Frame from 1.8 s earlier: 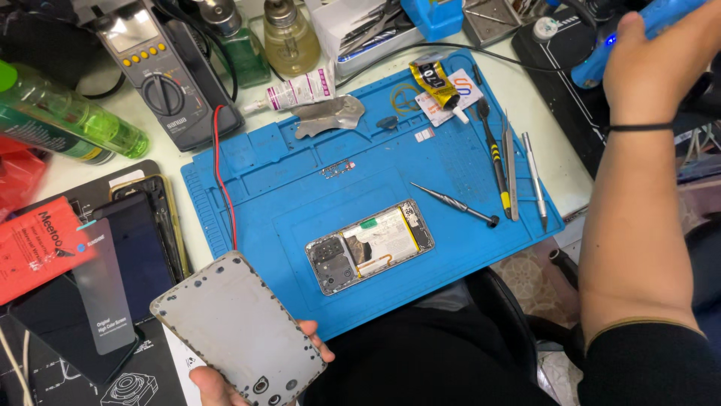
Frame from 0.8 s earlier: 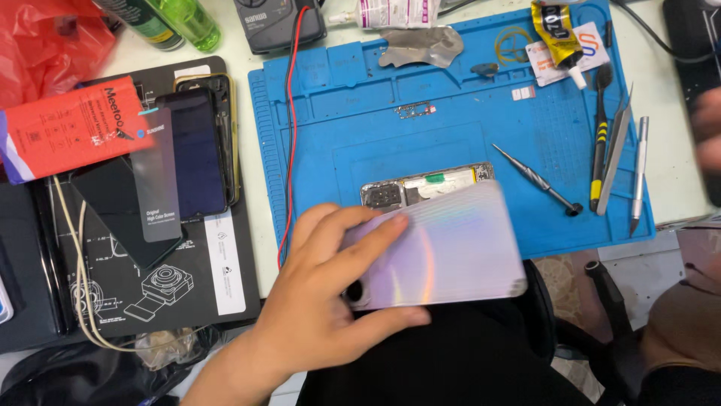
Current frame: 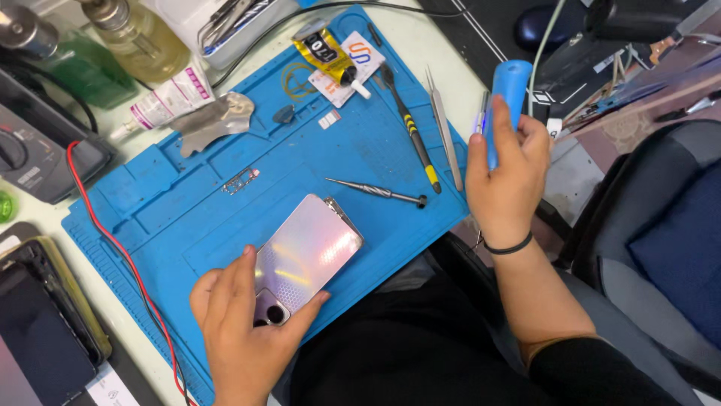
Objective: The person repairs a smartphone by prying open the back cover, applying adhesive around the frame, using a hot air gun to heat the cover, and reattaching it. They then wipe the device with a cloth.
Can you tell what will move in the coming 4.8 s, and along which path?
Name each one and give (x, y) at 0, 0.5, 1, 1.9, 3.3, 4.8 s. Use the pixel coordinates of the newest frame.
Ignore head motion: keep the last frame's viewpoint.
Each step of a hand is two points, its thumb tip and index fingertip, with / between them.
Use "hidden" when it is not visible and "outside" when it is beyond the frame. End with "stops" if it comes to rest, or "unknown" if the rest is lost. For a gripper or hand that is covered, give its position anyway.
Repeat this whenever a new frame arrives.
iridescent phone back cover: (302, 257) (287, 269) (277, 276) (274, 277) (302, 252) (312, 247)
blue electric tool with metal tip: (505, 107) (473, 94) (431, 51) (424, 45) hidden hidden
left hand: (320, 297)/(248, 247) (311, 304)/(241, 260) (306, 309)/(233, 268) (301, 317)/(215, 270) (299, 307)/(194, 263) (304, 302)/(213, 255)
right hand: (476, 142)/(496, 108) (463, 129)/(473, 66) (430, 82)/(433, 25) (434, 70)/(432, 28) (356, 264)/(317, 232) (370, 259)/(330, 226)

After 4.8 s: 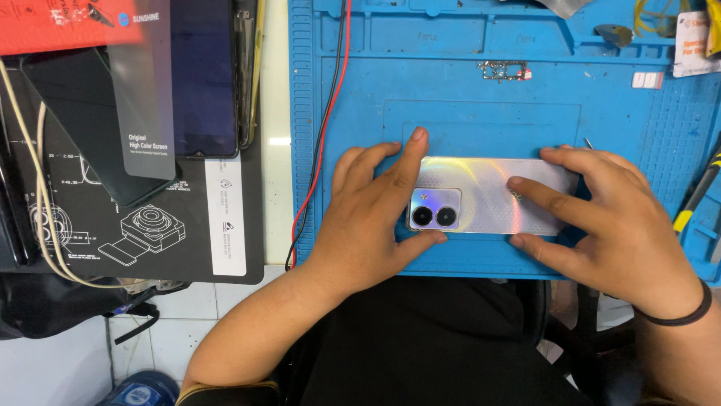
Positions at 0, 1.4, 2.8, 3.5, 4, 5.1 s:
iridescent phone back cover: (492, 195) (486, 195) (482, 253) hidden hidden hidden
smartphone: hidden hidden (618, 356) (602, 366) (496, 238) (486, 191)
left hand: (439, 237)/(420, 133) (477, 224)/(489, 176) (458, 265)/(445, 242) (427, 237)/(442, 227) (393, 188)/(352, 142) (418, 218)/(392, 181)
right hand: (519, 244)/(516, 187) (497, 224)/(508, 172) (505, 274)/(523, 251) (520, 266)/(529, 254) (469, 209)/(451, 182) unknown

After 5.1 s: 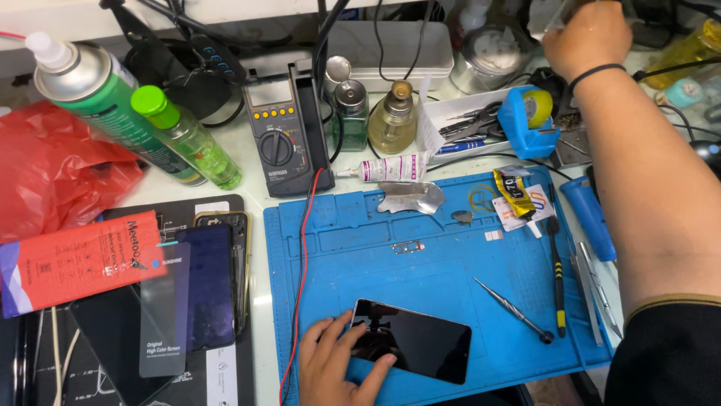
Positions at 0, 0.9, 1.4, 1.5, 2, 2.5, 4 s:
smartphone: (410, 341) (406, 363) stops
white tissue cloth: hidden (560, 50) (563, 206) (516, 328) (438, 353) (440, 346) outside
left hand: (389, 360)/(360, 331) (389, 355)/(360, 326) (417, 371)/(402, 327) (444, 362)/(443, 304) (407, 357)/(400, 330) (392, 354)/(380, 338) outside

